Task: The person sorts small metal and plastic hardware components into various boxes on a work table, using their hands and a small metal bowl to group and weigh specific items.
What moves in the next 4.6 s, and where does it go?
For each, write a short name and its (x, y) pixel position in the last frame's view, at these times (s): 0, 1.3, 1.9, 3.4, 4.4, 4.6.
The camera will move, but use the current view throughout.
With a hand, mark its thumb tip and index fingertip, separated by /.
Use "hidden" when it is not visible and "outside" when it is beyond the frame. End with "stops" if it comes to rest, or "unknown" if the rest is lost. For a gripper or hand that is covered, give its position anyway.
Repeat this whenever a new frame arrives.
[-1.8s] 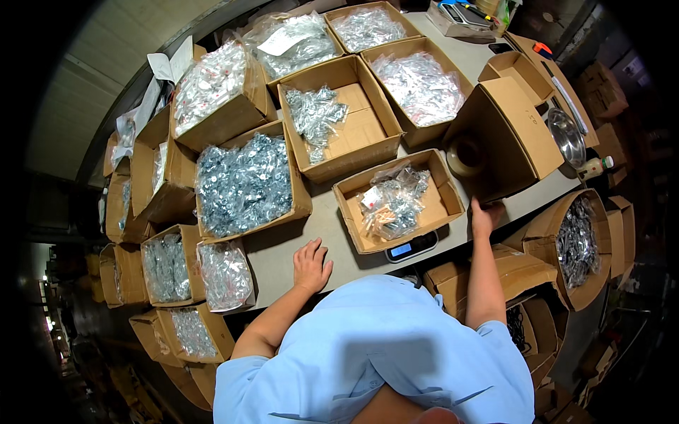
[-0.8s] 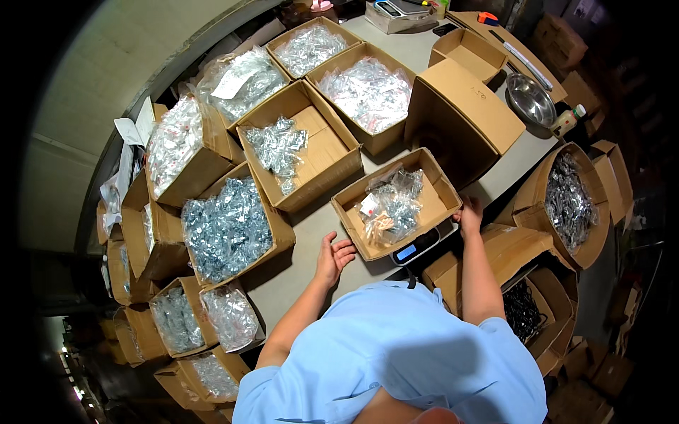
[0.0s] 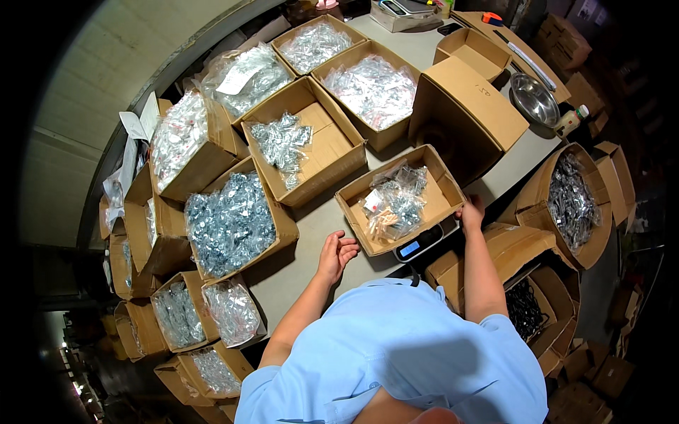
small shallow cardboard box: (401, 199) (401, 199) (383, 200) (400, 201) stops
left hand: (334, 235)/(343, 233) (334, 233)/(345, 232) (342, 235)/(340, 213) (331, 252)/(319, 237) (331, 266)/(321, 248) (332, 266)/(321, 249)
right hand: (464, 193)/(462, 197) (464, 194)/(463, 197) (464, 196)/(463, 197) (478, 201)/(485, 198) (473, 193)/(491, 192) (472, 193)/(491, 192)

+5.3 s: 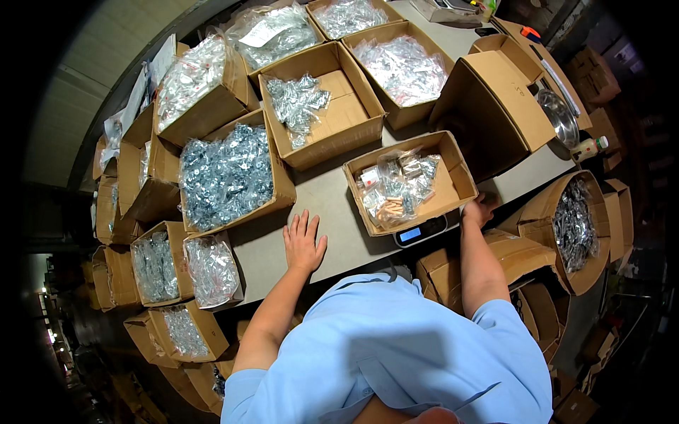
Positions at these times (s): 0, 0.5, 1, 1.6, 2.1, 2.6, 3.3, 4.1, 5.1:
small bag of wooden dowels: (392, 208) (392, 208) (392, 208) (392, 208) (392, 208) (392, 208) (389, 210) (331, 206) (336, 220)
right hand: (481, 194)/(498, 197) (481, 193)/(497, 197) (481, 193)/(497, 196) (482, 190)/(497, 197) (482, 190)/(496, 198) (481, 192)/(497, 196) (408, 205)/(418, 200) (382, 189)/(392, 186) (386, 197)/(386, 185)

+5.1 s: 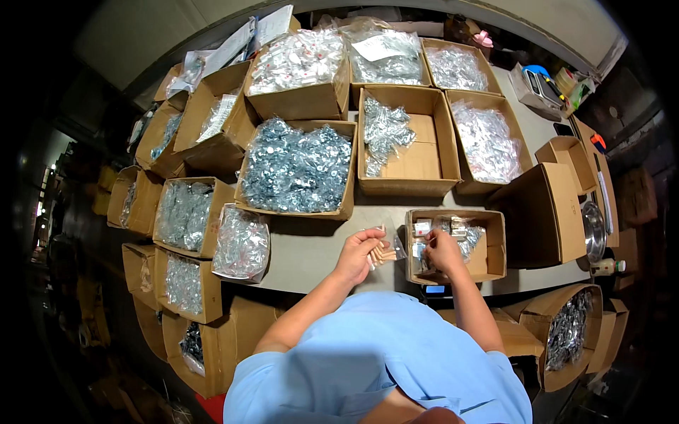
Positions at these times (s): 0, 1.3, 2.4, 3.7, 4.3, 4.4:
small bag of wooden dowels: (384, 253) (408, 263) (400, 255) (386, 259) (396, 262) (397, 261)
small bag of long silver screws: (421, 255) (433, 254) (433, 267) (380, 253) (387, 255) (387, 255)
small bag of metal brackets: (459, 227) (459, 227) (459, 227) (459, 226) (479, 230) (480, 231)
left hand: (376, 240)/(382, 233) (418, 272)/(419, 252) (404, 259)/(409, 235) (382, 235)/(389, 244) (397, 245)/(397, 243) (398, 247)/(398, 243)
right hand: (426, 248)/(431, 238) (457, 240)/(454, 239) (459, 247)/(453, 246) (460, 236)/(464, 226) (487, 245)/(480, 212) (486, 248)/(479, 212)

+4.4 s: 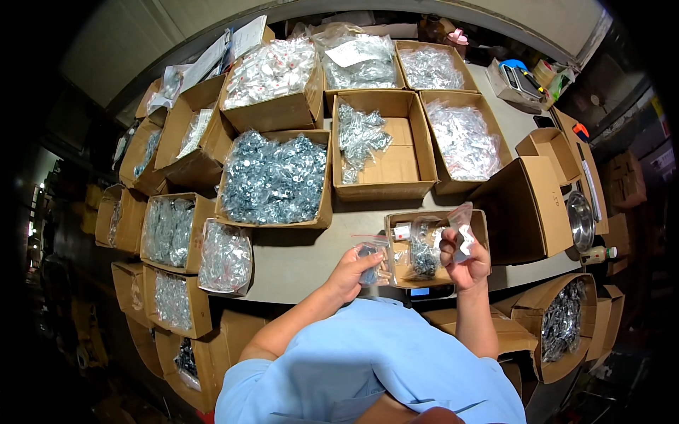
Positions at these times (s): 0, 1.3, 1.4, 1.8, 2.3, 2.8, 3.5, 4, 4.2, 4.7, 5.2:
small bag of wooden dowels: (380, 267) (362, 272) (362, 272) (362, 270) (349, 286) (336, 303) hidden hidden hidden hidden (292, 279)
small bag of long silver screws: (369, 262) (350, 264) (349, 266) (349, 267) hidden hidden hidden hidden hidden hidden hidden
small bag of metal brackets: (462, 233) (352, 253) (351, 255) (349, 255) hidden hidden hidden hidden hidden hidden hidden
small bag with white plastic part: (402, 231) (402, 231) (403, 232) (400, 236) (385, 267) (351, 297) (310, 280) (311, 274) (311, 272) (312, 268) (303, 276)
small bag of dark screws: (423, 255) (423, 255) (422, 261) (421, 268) (361, 277) (330, 290) (302, 283) (330, 268) (317, 266) (306, 269) (283, 267)
left hand: (380, 253)/(380, 249) (351, 253)/(357, 248) (349, 254)/(354, 248) (345, 256)/(355, 249) (349, 263)/(374, 253) (323, 275)/(352, 267) (303, 262)/(325, 254) (333, 255)/(347, 255) (320, 253)/(336, 251) (307, 254)/(327, 254) (281, 260)/(311, 247)
right hand: (469, 249)/(460, 214) (423, 237)/(421, 226) (412, 235)/(408, 225) (411, 242)/(410, 231) (389, 272)/(392, 246) (394, 263)/(397, 258) (446, 227)/(451, 220) (466, 230)/(469, 220) (469, 232)/(477, 224) (438, 228)/(451, 231) (362, 256)/(376, 250)

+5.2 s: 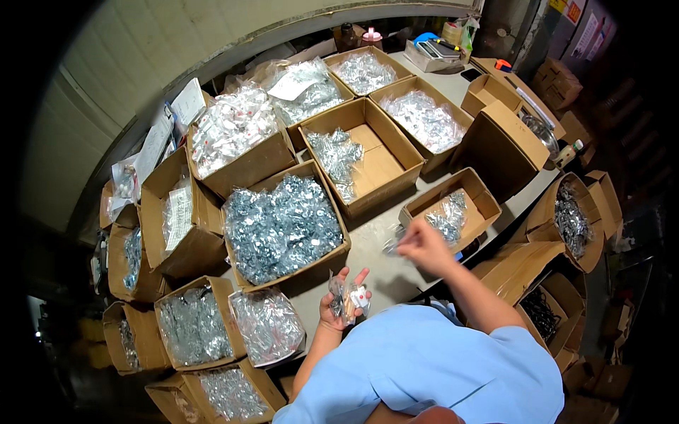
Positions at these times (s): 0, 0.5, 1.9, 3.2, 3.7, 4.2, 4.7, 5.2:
small bag of wooden dowels: (349, 306) hidden (378, 312) (381, 316) stops
small bag with white plastic part: (361, 297) (380, 312) (389, 302) (390, 307) (395, 306) stops
small bag of dark screws: (337, 299) (361, 322) (366, 307) (369, 313) (372, 309) stops
small clear bag of metal fittings: hidden (450, 201) (470, 197) (388, 296) (403, 297) (401, 298) (401, 295) (400, 292)
tiny bag of silver hardware: hidden hidden hidden hidden (450, 210) (450, 204) (449, 206) (456, 187)
tiny bag of small metal pieces: (429, 236) (429, 236) (429, 236) (429, 236) (429, 236) (429, 236) (429, 236) (442, 221)
left hand: (331, 294)/(349, 270) (348, 308)/(372, 290) (355, 297)/(379, 282) (361, 305)/(381, 284) (364, 300)/(384, 290) stops
right hand: (402, 250)/(412, 238) (435, 209)/(438, 202) (473, 185)/(469, 184) (398, 292)/(392, 287) (457, 212)/(459, 208) (456, 197)/(459, 189) (452, 203)/(459, 199) (457, 190)/(461, 187)

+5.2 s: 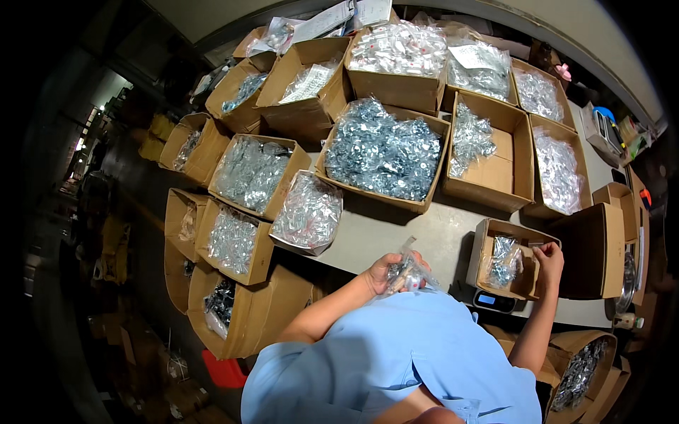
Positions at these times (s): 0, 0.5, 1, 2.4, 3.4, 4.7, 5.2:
small bag of wooden dowels: (398, 282) (389, 282) (387, 282) (382, 280) (382, 278) (482, 266) (482, 266)
tiny bag of small metal pieces: (503, 258) (523, 255) (543, 253) hidden hidden hidden hidden
left hand: (395, 255)/(417, 262) (393, 256)/(412, 262) (394, 255)/(414, 260) (393, 254)/(412, 261) (392, 254)/(412, 261) (411, 258)/(416, 237) unknown
right hand: (534, 250)/(539, 251) (483, 256)/(484, 251) (550, 249)/(551, 233) (514, 271)/(519, 268) (499, 268)/(503, 254) (520, 309)/(528, 304) (519, 308)/(524, 305)

